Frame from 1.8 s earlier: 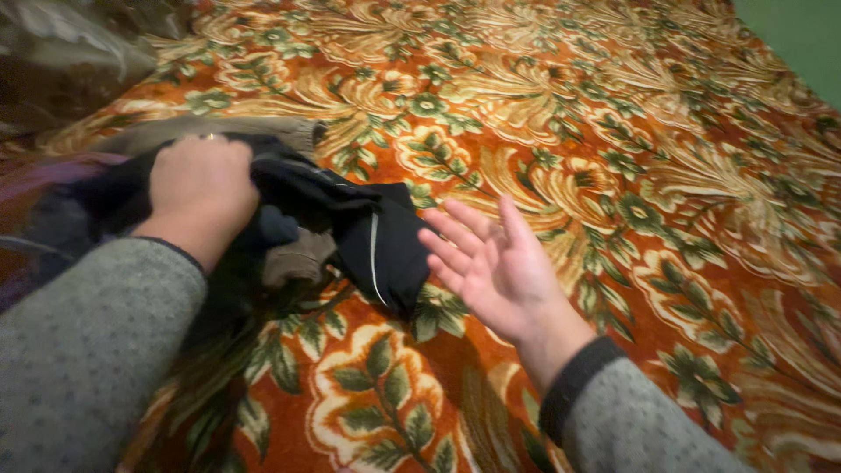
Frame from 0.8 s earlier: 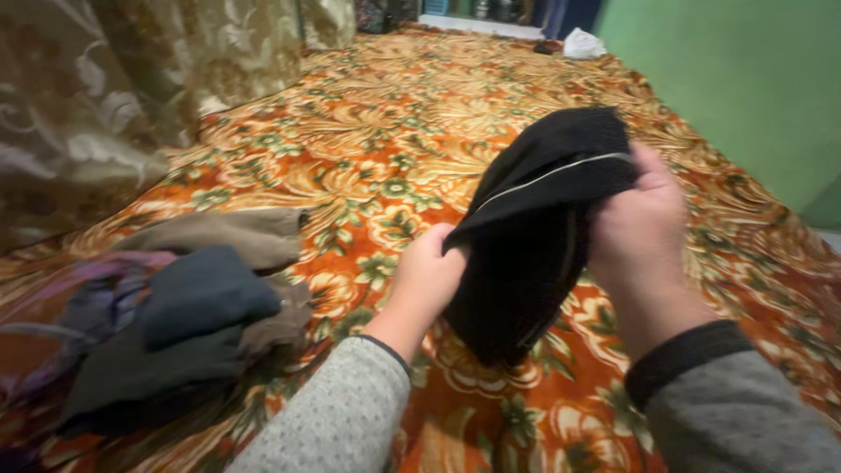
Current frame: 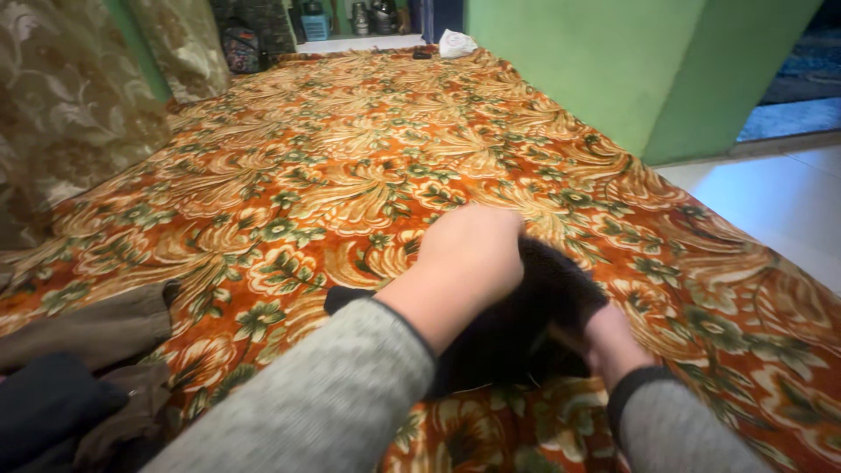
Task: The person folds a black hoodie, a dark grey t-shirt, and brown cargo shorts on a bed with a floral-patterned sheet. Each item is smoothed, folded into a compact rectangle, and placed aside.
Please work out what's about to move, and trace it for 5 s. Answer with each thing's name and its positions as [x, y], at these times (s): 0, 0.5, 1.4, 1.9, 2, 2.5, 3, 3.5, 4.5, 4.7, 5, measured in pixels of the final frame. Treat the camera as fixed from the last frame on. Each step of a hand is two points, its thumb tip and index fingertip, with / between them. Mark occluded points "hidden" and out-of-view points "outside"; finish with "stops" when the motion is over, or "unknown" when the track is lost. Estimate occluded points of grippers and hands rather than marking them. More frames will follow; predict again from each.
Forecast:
black track pants with white piping: [513, 322] [637, 59] [430, 330] [439, 317] [436, 293] [402, 306] [394, 323] [409, 314] [420, 344] [400, 339] [408, 362]
right hand: [582, 281]/[569, 284] [786, 125]/[784, 92] [510, 398]/[513, 355] [552, 271]/[560, 264] [532, 239]/[547, 205] [485, 333]/[480, 355] [584, 313]/[569, 306] [674, 281]/[656, 271] [684, 334]/[691, 329] [698, 335]/[705, 320] [665, 380]/[701, 355]

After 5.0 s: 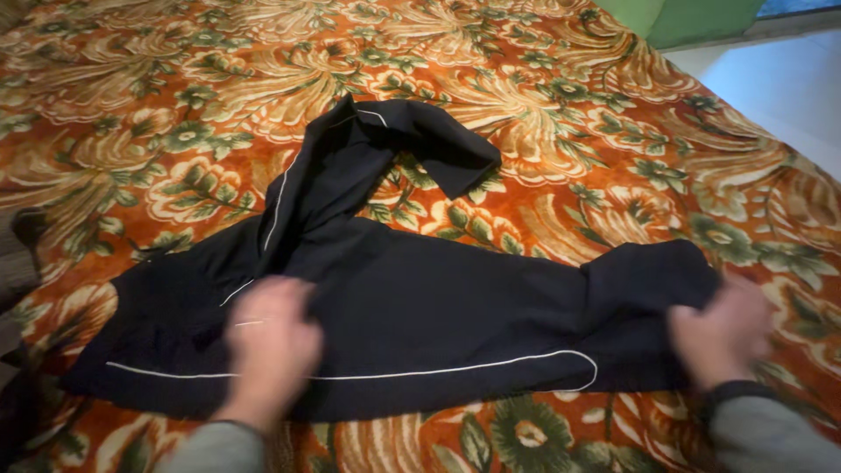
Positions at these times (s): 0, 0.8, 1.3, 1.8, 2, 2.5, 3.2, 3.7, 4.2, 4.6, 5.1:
black track pants with white piping: [381, 296] [375, 298] [399, 299] [403, 299] [393, 300] [392, 292] [387, 294] [367, 292] [356, 284] [354, 287] [313, 311]
left hand: [291, 334]/[293, 306] [536, 390]/[514, 327] [620, 411]/[621, 406] [579, 398]/[583, 356] [582, 416]/[594, 377] [478, 301]/[466, 267] [300, 262]/[272, 224] [216, 308]/[190, 306] [301, 248]/[260, 195] [255, 244]/[265, 222] [194, 359]/[218, 357]
right hand: [690, 309]/[741, 279] [727, 353]/[781, 345] [823, 357]/outside [567, 326]/[560, 306] [555, 291]/[559, 256] [614, 297]/[621, 269] [481, 298]/[479, 260] [524, 284]/[534, 254] [428, 284]/[433, 267] [421, 283]/[426, 248] [317, 302]/[277, 267]

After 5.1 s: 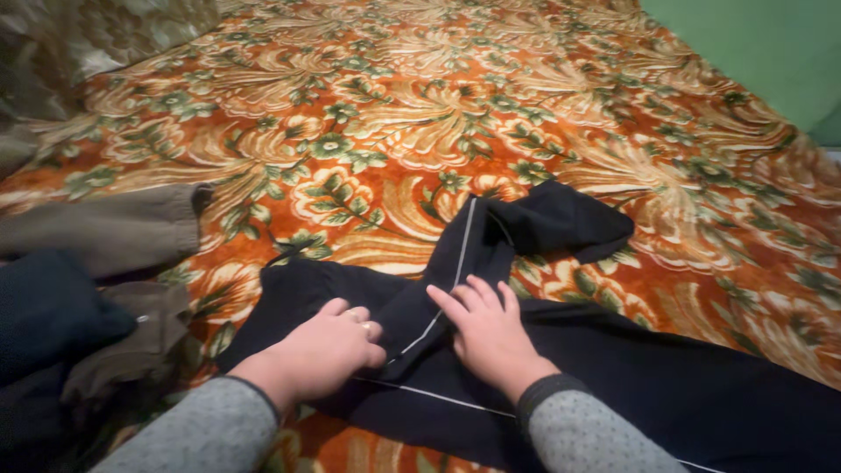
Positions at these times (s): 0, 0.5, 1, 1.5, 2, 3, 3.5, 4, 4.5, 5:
black track pants with white piping: [460, 348] [445, 343] [457, 349] [536, 348] [493, 352] [529, 378] [551, 398] [589, 426] [560, 396] [578, 393]
left hand: [349, 366]/[367, 369] [304, 303]/[309, 305] [299, 333]/[311, 315] [534, 372]/[496, 336] [551, 385]/[560, 371] [495, 343]/[497, 338] [532, 365]/[529, 352] [594, 368]/[571, 359] [557, 308]/[553, 297] outside/[659, 472]
right hand: [460, 338]/[433, 295] [469, 319]/[456, 300] [515, 300]/[520, 297] [520, 406]/[519, 403] [573, 328]/[570, 345] [793, 270]/[746, 240] outside [669, 358]/[667, 306] outside outside

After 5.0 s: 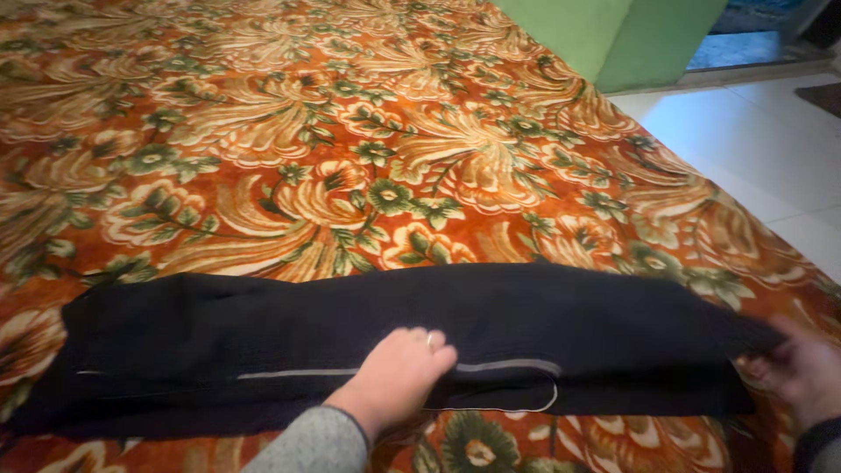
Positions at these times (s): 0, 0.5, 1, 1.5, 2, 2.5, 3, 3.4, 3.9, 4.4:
black track pants with white piping: [407, 328] [418, 336] [427, 331] [368, 334] [325, 351] [316, 357] [315, 328] [320, 345] [323, 347] [349, 334]
left hand: [436, 372]/[441, 366] [426, 390]/[443, 379] [405, 381]/[430, 351] [221, 416]/[237, 394] [213, 424]/[232, 397] [218, 419]/[242, 391] [227, 405]/[243, 375] [103, 316]/[52, 335] [121, 339]/[97, 353] [131, 318]/[131, 300]
right hand: [788, 320]/[771, 309] [747, 355]/[752, 333] [508, 325]/[512, 294] [452, 286]/[464, 256] [337, 284]/[358, 307] [296, 286]/[301, 299] [307, 196]/[319, 202] [284, 295]/[289, 263] [270, 309]/[279, 265] [325, 299]/[332, 257]

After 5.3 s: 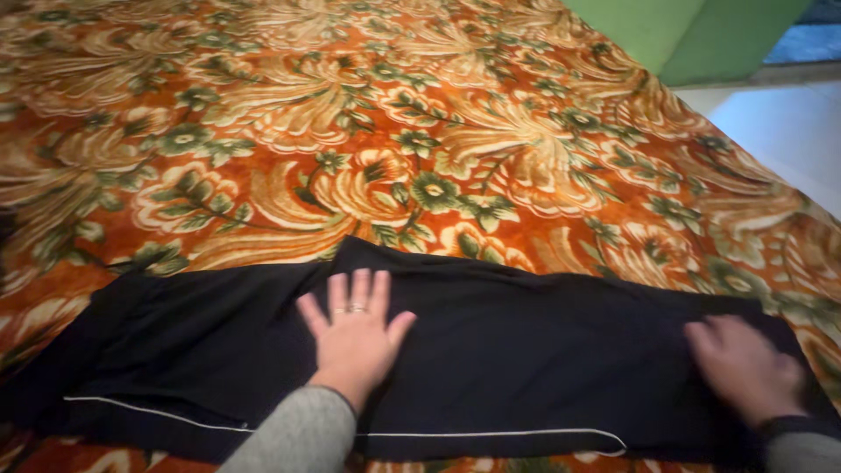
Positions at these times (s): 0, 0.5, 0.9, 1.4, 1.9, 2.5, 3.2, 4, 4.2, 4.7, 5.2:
black track pants with white piping: [420, 361] [414, 352] [425, 347] [439, 350] [433, 348] [406, 353] [344, 345] [307, 345] [297, 343] [305, 331] [296, 345]
left hand: [415, 319]/[386, 277] [543, 391]/[526, 338] [588, 446]/[594, 417] [602, 449]/[604, 420] [626, 404]/[606, 350] [576, 346]/[564, 309] [534, 386]/[534, 337] [393, 328]/[372, 323] [385, 336]/[371, 319] [403, 283]/[390, 284] [389, 302]/[390, 294]
right hand: [695, 337]/[712, 328] [785, 396]/[839, 411] [837, 385]/outside [833, 405]/[835, 426] [694, 330]/[692, 310] [669, 335]/[686, 323] [535, 293]/[544, 247] [474, 301]/[485, 282] [486, 302]/[503, 278] [372, 242]/[386, 209] [369, 271]/[381, 280]

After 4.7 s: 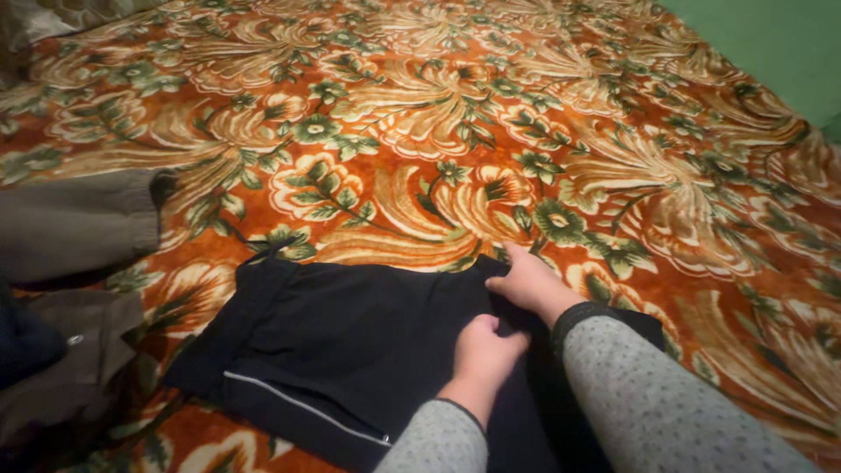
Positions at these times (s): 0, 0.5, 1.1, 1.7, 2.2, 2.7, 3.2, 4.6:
black track pants with white piping: [401, 361] [400, 380] [411, 389] [413, 393] [339, 369] [329, 343] [308, 344] [444, 372]
left hand: [520, 335]/[500, 330] [511, 357]/[511, 348] [519, 341]/[492, 335] [507, 385]/[499, 339] [466, 389]/[462, 353] [216, 288]/[257, 308] [208, 319]/[197, 296] [398, 314]/[382, 278]
right hand: [483, 280]/[500, 246] [487, 315]/[491, 324] [598, 339]/[645, 320] [619, 374]/[613, 354] [424, 296]/[435, 289] [265, 281]/[279, 281] [346, 283]/[362, 263] [487, 316]/[506, 287]

